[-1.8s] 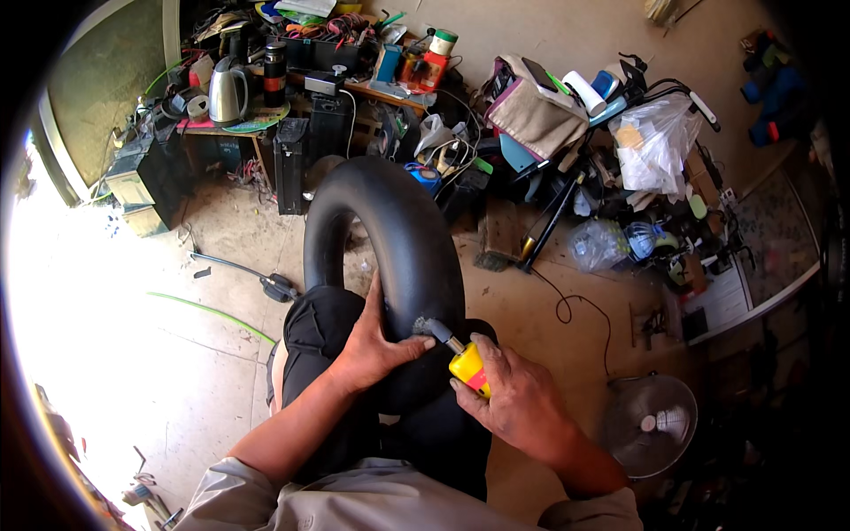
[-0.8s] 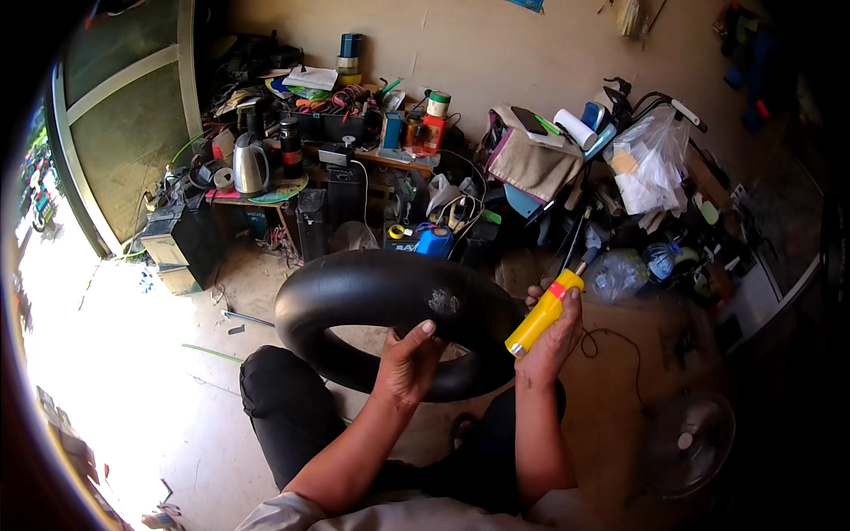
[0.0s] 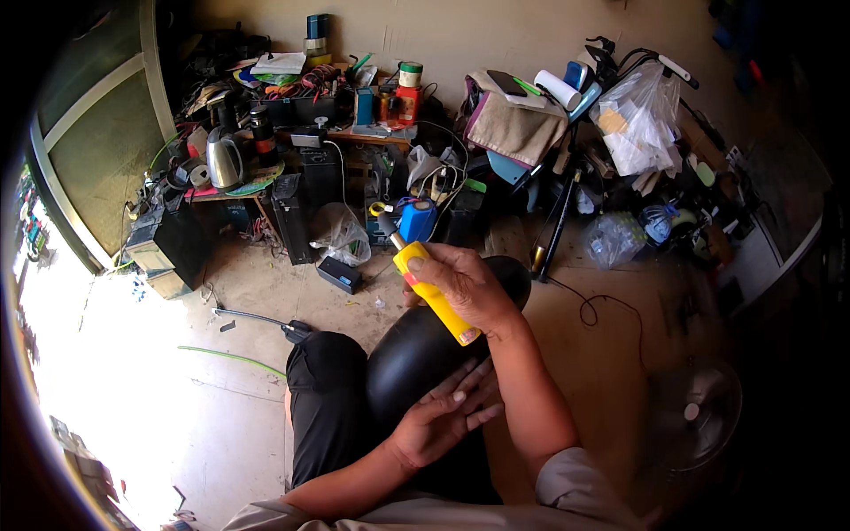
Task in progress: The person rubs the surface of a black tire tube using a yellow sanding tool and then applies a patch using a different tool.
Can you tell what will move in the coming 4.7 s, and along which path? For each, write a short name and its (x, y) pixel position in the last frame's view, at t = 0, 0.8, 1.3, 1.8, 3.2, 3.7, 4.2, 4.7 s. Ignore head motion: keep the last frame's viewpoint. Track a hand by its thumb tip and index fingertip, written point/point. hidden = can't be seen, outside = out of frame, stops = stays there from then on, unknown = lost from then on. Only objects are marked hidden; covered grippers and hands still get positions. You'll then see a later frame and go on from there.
black rubber inner tube: (425, 345) (429, 312) (418, 316) (367, 325) (374, 325) stops
yellow rotary sanding tool: (429, 284) (490, 385) (458, 388) (423, 390) (413, 396) (413, 396) (424, 394) (420, 397)
left hand: (460, 393)/(483, 367) (410, 378)/(393, 336) (405, 385)/(385, 340) (362, 396)/(361, 356) (373, 409)/(372, 355) stops
right hand: (414, 264)/(399, 259) (477, 400)/(485, 359) (446, 403)/(457, 363) (412, 412)/(419, 363) (401, 415)/(410, 366) (402, 417)/(410, 366) (409, 417)/(421, 368) (409, 416)/(419, 366)

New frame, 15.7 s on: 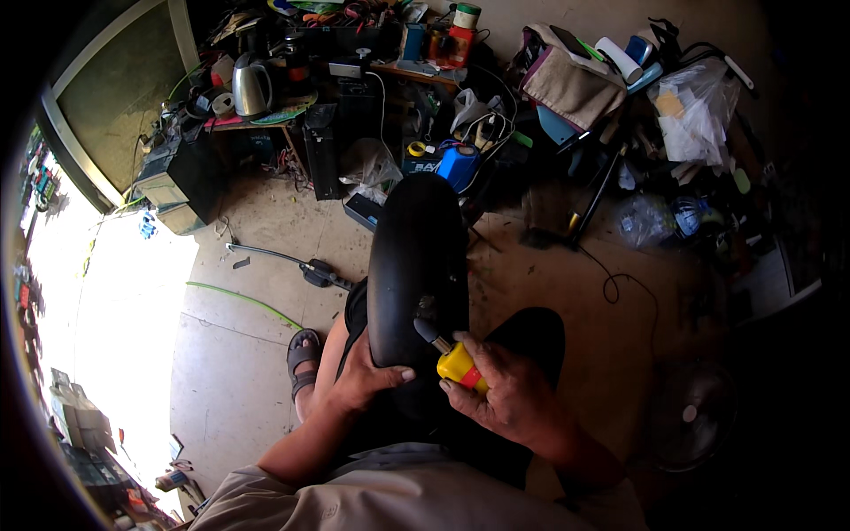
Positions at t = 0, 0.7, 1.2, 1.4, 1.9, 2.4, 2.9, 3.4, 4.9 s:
yellow rotary sanding tool: (461, 366) (468, 358) (470, 355) (471, 354) (470, 357) (483, 348) (481, 347) (479, 348) (474, 353)
right hand: (447, 386)/(463, 331) (449, 382)/(467, 325) (452, 374)/(471, 317) (452, 378)/(469, 324) (454, 376)/(472, 323) (476, 371)/(482, 312) (476, 372)/(483, 310) (473, 372)/(481, 313) (463, 378)/(474, 318)

